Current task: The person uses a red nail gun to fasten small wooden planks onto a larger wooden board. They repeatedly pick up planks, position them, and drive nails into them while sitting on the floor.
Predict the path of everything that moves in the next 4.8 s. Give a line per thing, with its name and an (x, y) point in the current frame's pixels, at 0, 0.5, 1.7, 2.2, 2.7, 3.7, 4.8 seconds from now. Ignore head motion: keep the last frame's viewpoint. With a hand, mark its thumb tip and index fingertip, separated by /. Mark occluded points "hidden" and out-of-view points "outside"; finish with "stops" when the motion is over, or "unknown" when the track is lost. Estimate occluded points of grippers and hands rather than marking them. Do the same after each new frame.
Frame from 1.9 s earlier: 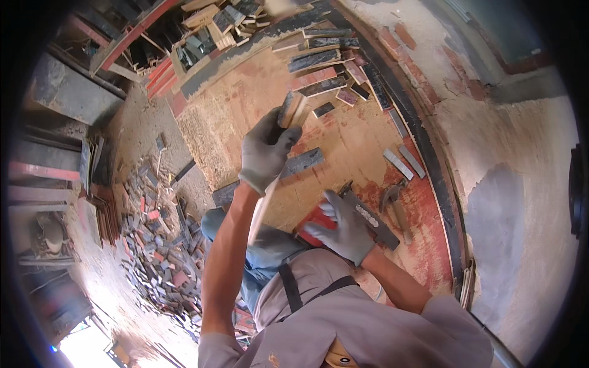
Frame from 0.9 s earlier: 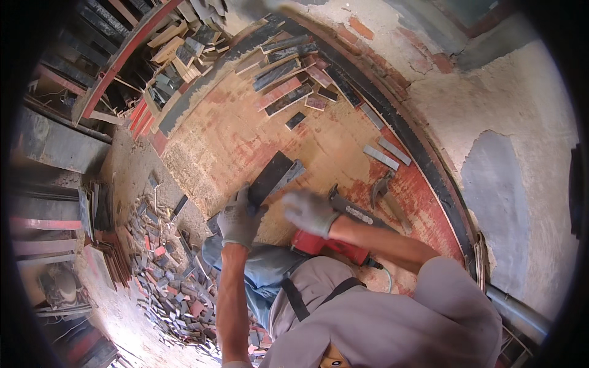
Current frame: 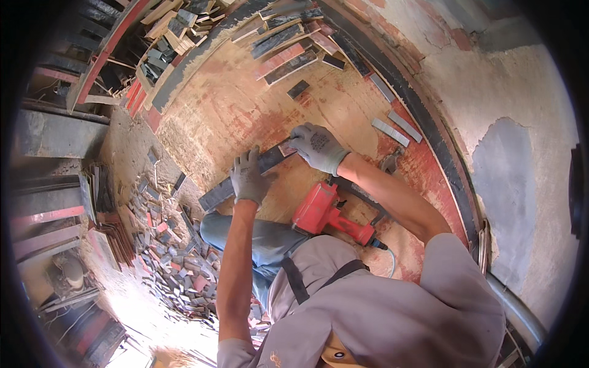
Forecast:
red nail gun: (329, 212) (328, 211) (343, 168) (340, 167) (341, 209) (327, 214) (327, 214)
small reddish wood block: (287, 147) (291, 145) (288, 144) (279, 148) (279, 148) (229, 133) hidden
long dark plywood strip: (248, 176) (251, 174) (249, 178) (250, 176) (246, 177) (246, 199) (225, 243)
left hand: (274, 175)/(257, 149) (288, 160)/(279, 146) (292, 159)/(285, 144) (294, 162)/(276, 132) (274, 168)/(263, 150) (258, 213)/(248, 191) (271, 275)/(250, 250)
right hand: (298, 151)/(292, 145) (331, 239)/(349, 200) (332, 193)/(334, 179) (332, 190)/(335, 175) (342, 226)/(350, 195) (242, 255)/(241, 228) (282, 295)/(253, 275)

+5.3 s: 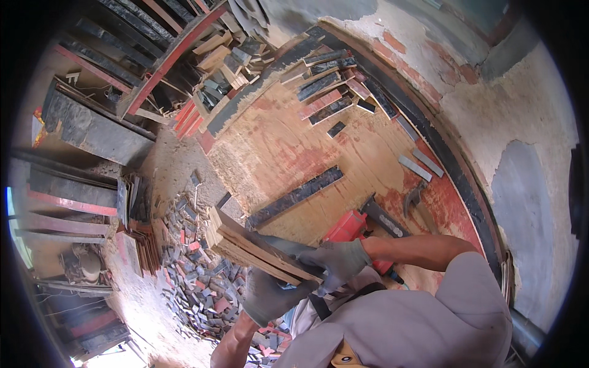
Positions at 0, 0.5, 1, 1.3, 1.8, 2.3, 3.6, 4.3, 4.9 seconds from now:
red nail gun: (354, 227) (354, 227) (354, 227) (354, 227) (354, 227) (354, 227) (357, 235) (380, 217) (373, 199)
small black wood block: (366, 106) (366, 106) (366, 106) (373, 103) (360, 113) (367, 110) (332, 178) stops
long dark plywood strip: (262, 256) (195, 248) hidden hidden hidden hidden hidden hidden hidden
long dark plywood strip: hidden (337, 168) (288, 190) (297, 195) (295, 199) (299, 195) (297, 198) stops
left hand: (314, 284)/(308, 269) (212, 271)/(203, 268) (298, 205)/(283, 186) (307, 200)/(302, 180) (307, 201)/(303, 186) (310, 200)/(307, 183) (327, 191)/(322, 177) (327, 191)/(323, 178) (330, 189)/(322, 171)
right hand: (322, 296)/(302, 270) (334, 217)/(328, 202) (332, 188)/(335, 175) (375, 115)/(374, 109) (361, 129)/(369, 123) (367, 118)/(371, 115) (357, 258)/(375, 226) (372, 247)/(370, 229) (364, 218)/(364, 209)

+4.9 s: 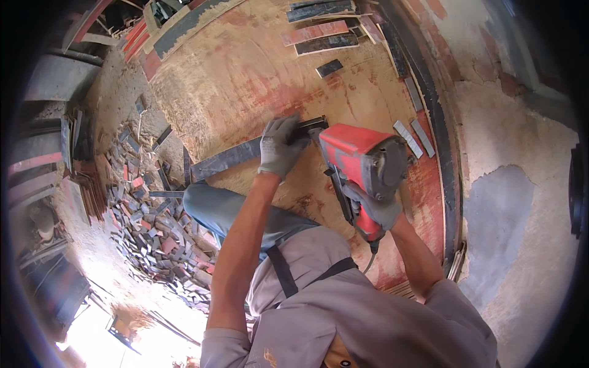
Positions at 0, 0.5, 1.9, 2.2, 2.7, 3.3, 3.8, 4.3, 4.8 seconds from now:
red nail gun: (361, 168) (379, 187) (343, 212) (343, 212) (343, 212) (343, 212) (335, 202) (365, 204) (362, 177)
small black wood block: (329, 68) (329, 68) (329, 68) (329, 68) (329, 68) (310, 120) stops
long dark plywood strip: (258, 149) (258, 146) (156, 218) (151, 241) hidden hidden hidden hidden hidden
long dark plywood strip: hidden hidden (365, 153) (325, 153) (249, 147) (259, 148) (265, 145) stops
left hand: (305, 139)/(299, 115) (293, 142)/(286, 110) (168, 220)/(165, 207) (182, 210)/(154, 202) (257, 156)/(252, 130) (302, 138)/(292, 106) (302, 133)/(296, 116) stops
right hand: (344, 187)/(345, 175) (360, 210)/(369, 193) (355, 170)/(338, 154) (299, 186)/(287, 170) (341, 86)/(337, 72) (331, 131)/(329, 120) (329, 224)/(358, 195) (346, 227)/(358, 198) (342, 198)/(345, 190)

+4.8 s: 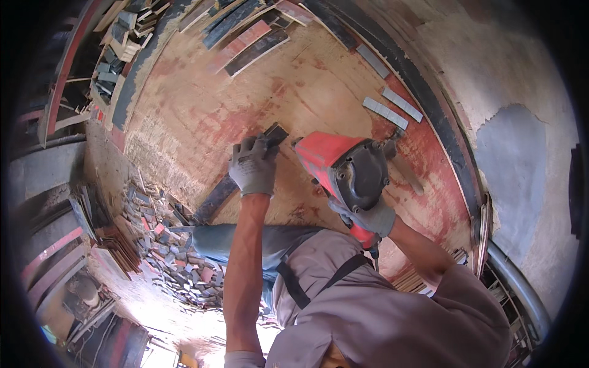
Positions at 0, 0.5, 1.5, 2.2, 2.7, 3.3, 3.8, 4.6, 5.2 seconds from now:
red nail gun: (345, 175) (335, 162) (339, 188) (336, 208) (336, 208) (336, 208) (336, 208) hidden hidden
long dark plywood strip: (237, 175) (236, 178) (236, 171) (238, 170) (228, 199) (205, 289) (252, 319) (205, 268) (206, 254)
left hand: (274, 150)/(263, 137) (277, 147)/(267, 136) (239, 183)/(228, 174) (232, 191)/(223, 180) (223, 218)/(215, 200) (219, 286)/(220, 290) (264, 322)/(265, 325) (218, 273)/(215, 276) (221, 258)/(215, 260)
right hand: (332, 202)/(333, 192) (323, 185)/(327, 188) (343, 207)/(358, 176) (269, 155)/(251, 137) (273, 166)/(259, 150) (230, 170)/(223, 147) (229, 180)/(220, 159) (206, 234)/(194, 223) (226, 209)/(231, 199)

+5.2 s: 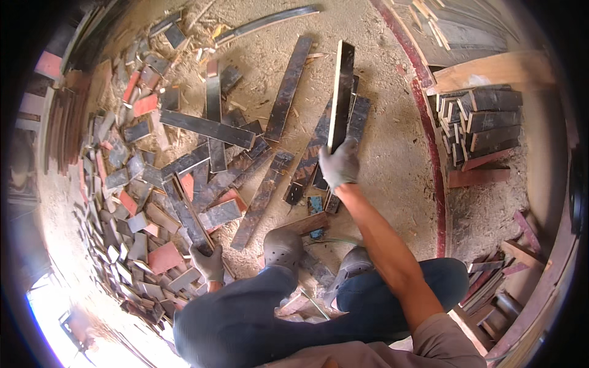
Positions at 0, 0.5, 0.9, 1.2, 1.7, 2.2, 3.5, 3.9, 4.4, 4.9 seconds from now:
bundle of dark plywood strips: hidden (215, 111) (233, 117) (237, 78) (290, 80) (325, 113) (549, 205) (483, 221) (499, 257) (496, 256)
stack of black plywood strips: (339, 115) (330, 121) (343, 134) (345, 128) (350, 117) (362, 129) (476, 134) (451, 215) (462, 237) (487, 255)
left hand: (218, 245)/(202, 242) (194, 146)/(189, 129) (200, 142)/(200, 116) (223, 123)/(215, 113) (285, 107)/(255, 85) (292, 122)/(293, 113) (408, 167)/(414, 148) (388, 197)/(405, 151) (428, 223)/(428, 202) (466, 251)/(473, 237)
right hand: (323, 147)/(349, 136) (317, 149)/(337, 147) (333, 163)/(357, 158) (328, 160)/(354, 158) (315, 162)/(358, 148) (349, 163)/(377, 156) (412, 181)/(453, 150) (390, 196)/(399, 176) (396, 234)/(404, 217) (466, 239)/(474, 249)

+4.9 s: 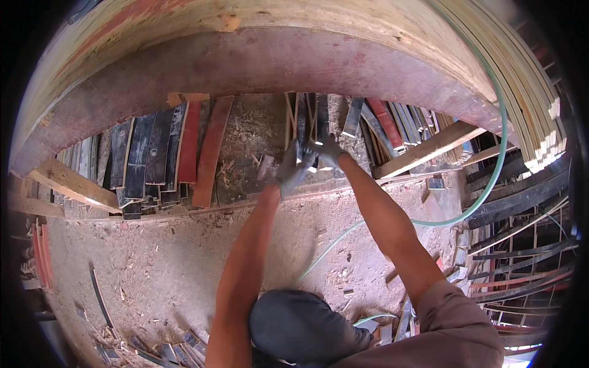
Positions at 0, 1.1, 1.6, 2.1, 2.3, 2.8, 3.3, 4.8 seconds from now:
bundle of dark plywood strips: (304, 129) (307, 137) (307, 137) (307, 121) (290, 132) (290, 132) hidden hidden
long red plank: (212, 152) (212, 152) (212, 152) (212, 152) (196, 158) (197, 152) (186, 146) (186, 146)
short dark plywood strip: (353, 116) (379, 115) (329, 117) (321, 160) (321, 160) hidden hidden hidden
bunch of dark wood slats: hidden hidden hidden hidden hidden hidden (164, 363) outside
worn dark wood slat: (205, 355) (205, 355) (205, 355) (205, 355) (205, 355) (205, 355) (205, 355) (187, 339)
left hand: (311, 158)/(300, 138) (172, 332)/(156, 310) (211, 365)/(191, 354) outside/(202, 364) outside outside outside outside
right hand: (301, 149)/(327, 124) (370, 125)/(374, 127) (326, 130)/(332, 122) (284, 144)/(287, 132) (205, 165)/(214, 150) (209, 142)/(216, 145) (170, 259)/(156, 246) (192, 329)/(185, 330)

